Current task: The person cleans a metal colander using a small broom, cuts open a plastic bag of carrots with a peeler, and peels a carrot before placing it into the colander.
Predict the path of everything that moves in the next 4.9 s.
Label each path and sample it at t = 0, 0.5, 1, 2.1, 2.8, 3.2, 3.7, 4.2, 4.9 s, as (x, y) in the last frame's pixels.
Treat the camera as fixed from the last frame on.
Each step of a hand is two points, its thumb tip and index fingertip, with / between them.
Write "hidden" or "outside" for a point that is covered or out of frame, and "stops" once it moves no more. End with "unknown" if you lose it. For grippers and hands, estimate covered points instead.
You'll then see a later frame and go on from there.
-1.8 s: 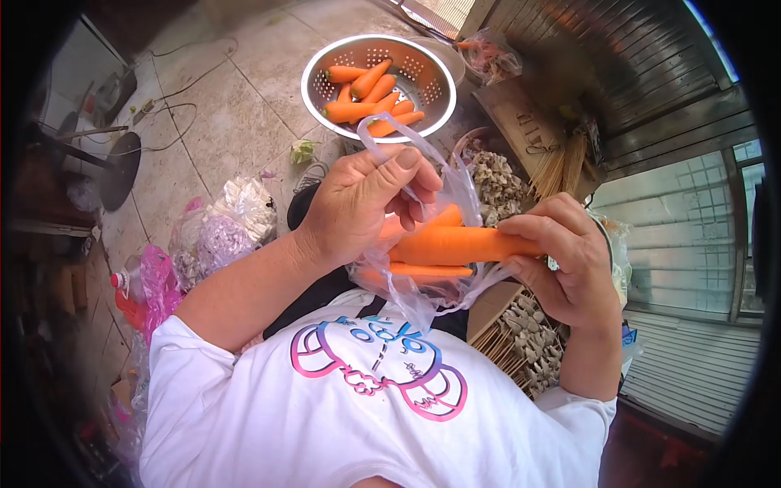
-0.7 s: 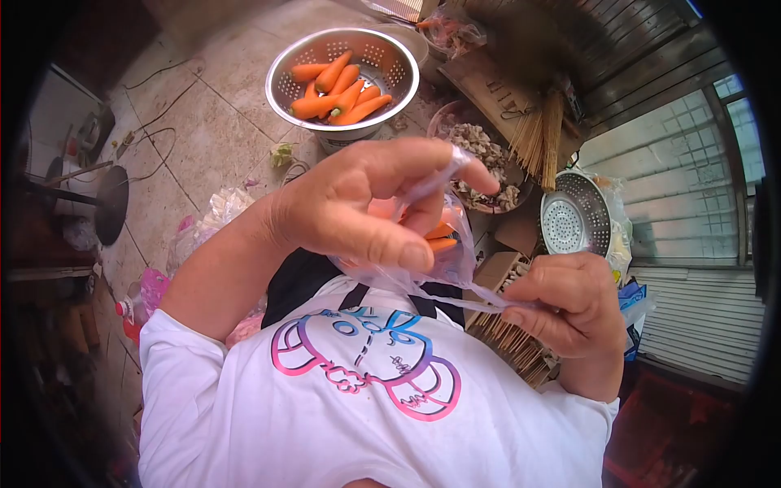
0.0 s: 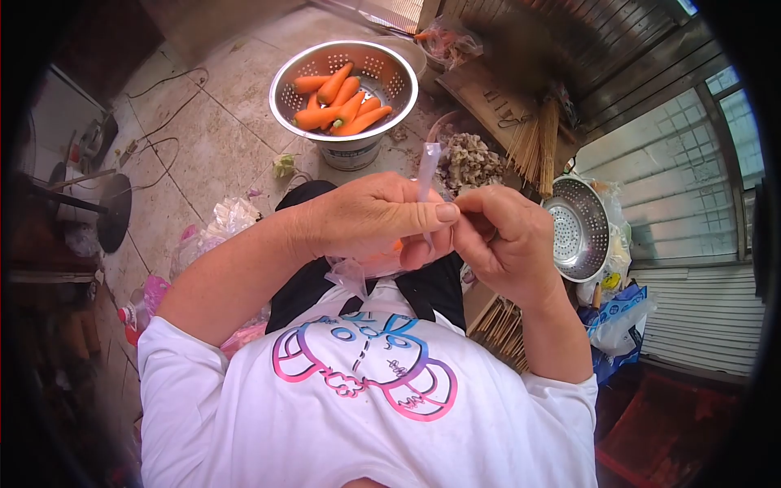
clear plastic bag of carrots: (388, 250) (390, 236) (399, 240) (399, 233) (398, 222) (385, 209) (434, 222) (436, 227) (416, 230)
left hand: (455, 215)/(435, 253) (399, 200)/(419, 199) (430, 205)/(430, 186) (370, 168)/(363, 210) (438, 234)/(427, 227) (430, 264)/(435, 229) (419, 229)/(420, 233) (434, 231)/(447, 223) (376, 234)/(366, 233)
right hand: (460, 222)/(460, 209) (442, 214)/(442, 195) (449, 200)/(436, 183) (511, 199)/(500, 206) (422, 258)/(422, 246) (454, 211)/(443, 210) (428, 260)/(409, 264) (444, 219)/(439, 205) (437, 224)/(442, 218)

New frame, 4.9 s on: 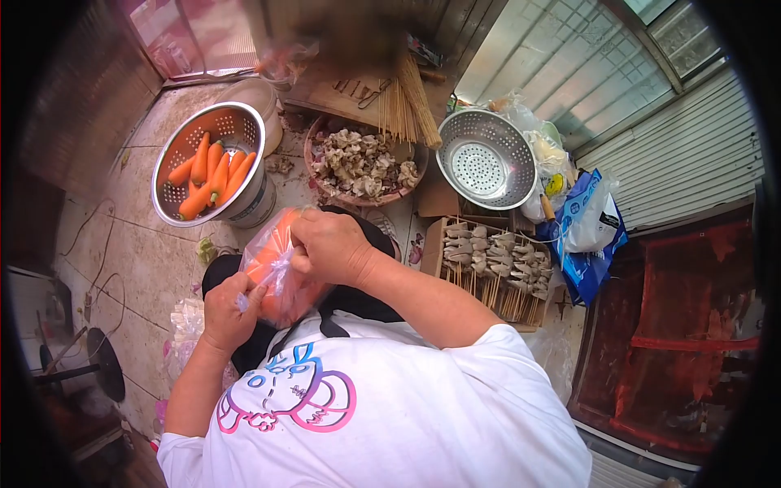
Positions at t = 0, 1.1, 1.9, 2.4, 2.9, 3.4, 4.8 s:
clear plastic bag of carrots: (281, 268) (425, 192) (576, 193) (556, 192) (549, 190) stops
metal vegetable peeler: (373, 94) (373, 94) (373, 94) (373, 94) (373, 94) (373, 94) (321, 156)
left hand: (261, 286)/(253, 291) (190, 249)/(196, 243) (289, 234)/(284, 236) (316, 239)/(311, 240) (285, 144)/(287, 149) (338, 193)/(338, 192) (285, 146)/(291, 141)
right hand: (302, 251)/(305, 241) (444, 182)/(458, 174) (587, 187)/(593, 190) (567, 197)/(574, 197) (437, 164)/(436, 157) (364, 109)/(372, 108) (289, 163)/(290, 149)

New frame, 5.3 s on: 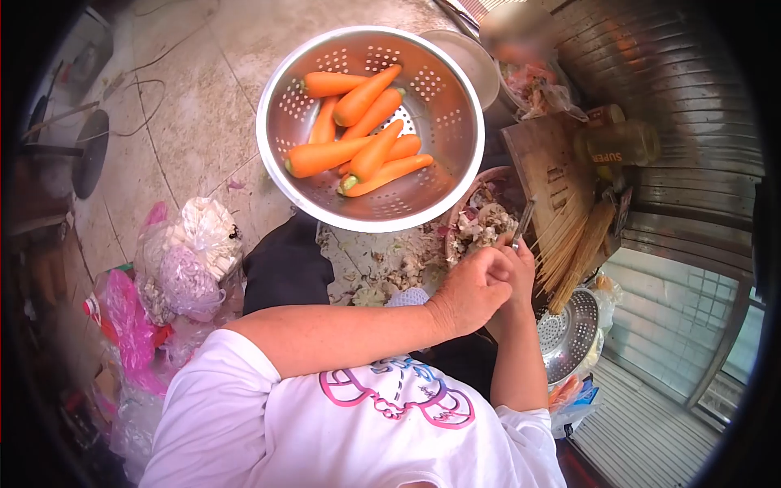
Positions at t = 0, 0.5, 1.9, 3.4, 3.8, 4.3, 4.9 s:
metal vegetable peeler: (521, 229) (360, 170) (436, 280) (434, 286) (530, 263) (517, 256) (523, 254)
carrot with green stem stub: (373, 152) (373, 152) (445, 229) (441, 243) (443, 277) (445, 286) (442, 301)
left hand: (506, 287)/(502, 266) (477, 406)/(488, 402) (482, 217)/(488, 236) (483, 223)/(493, 242) (494, 261)/(498, 279) (501, 264)/(502, 284) (507, 274)/(504, 292)
right hand: (496, 248)/(499, 246) (374, 183)/(359, 155) (467, 333)/(470, 317) (471, 328)/(475, 323) (547, 288)/(538, 295) (533, 284)/(530, 293) (538, 284)/(534, 291)

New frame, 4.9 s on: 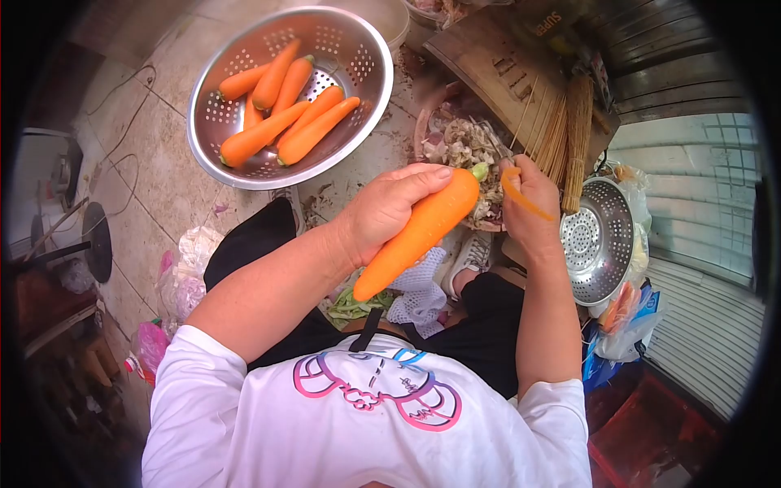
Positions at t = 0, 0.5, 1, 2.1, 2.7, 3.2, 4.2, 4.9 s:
metal vegetable peeler: (503, 156) (467, 166) (400, 221) (380, 248) (391, 237) (486, 167) (494, 161) (493, 142)
carrot with green stem stub: (419, 232) (408, 212) (396, 182) (386, 171) (393, 181) (400, 198) (409, 230) (403, 214)
left hand: (433, 154)/(452, 182) (408, 133)/(435, 153) (390, 111)/(417, 134) (374, 102)/(402, 122) (385, 108)/(411, 131) (404, 124)/(427, 147) (429, 155)/(448, 175) (424, 144)/(443, 162)
right hand: (507, 165)/(509, 177) (470, 185)/(478, 193) (417, 238)/(428, 230) (398, 261)/(411, 253) (410, 249)/(418, 243) (476, 187)/(481, 192) (492, 164)/(500, 176) (493, 171)/(498, 175)

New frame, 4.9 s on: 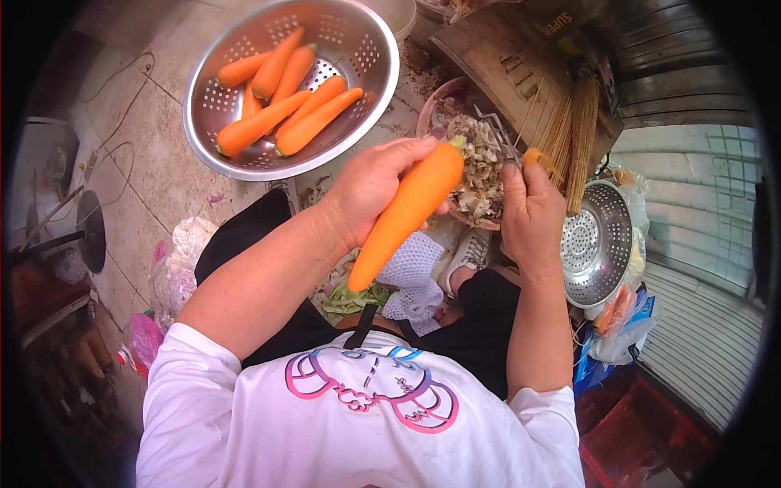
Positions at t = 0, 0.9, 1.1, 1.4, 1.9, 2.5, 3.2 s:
metal vegetable peeler: (503, 140) (389, 246) (484, 157) (456, 181) (463, 163) (433, 185) (405, 217)
carrot with green stem stub: (408, 211) (393, 179) (406, 215) (396, 186) (397, 187) (313, 61) (292, 70)
left hand: (434, 139)/(451, 159) (387, 103)/(413, 125) (416, 132)/(448, 159) (394, 107)/(423, 132) (404, 116)/(416, 129) (315, 72)/(312, 41) (340, 58)/(329, 51)
right hand: (501, 170)/(505, 174) (412, 253)/(421, 245) (487, 173)/(492, 177) (440, 198)/(443, 198) (439, 197)/(441, 200) (431, 225)/(435, 213) (409, 243)/(415, 226)

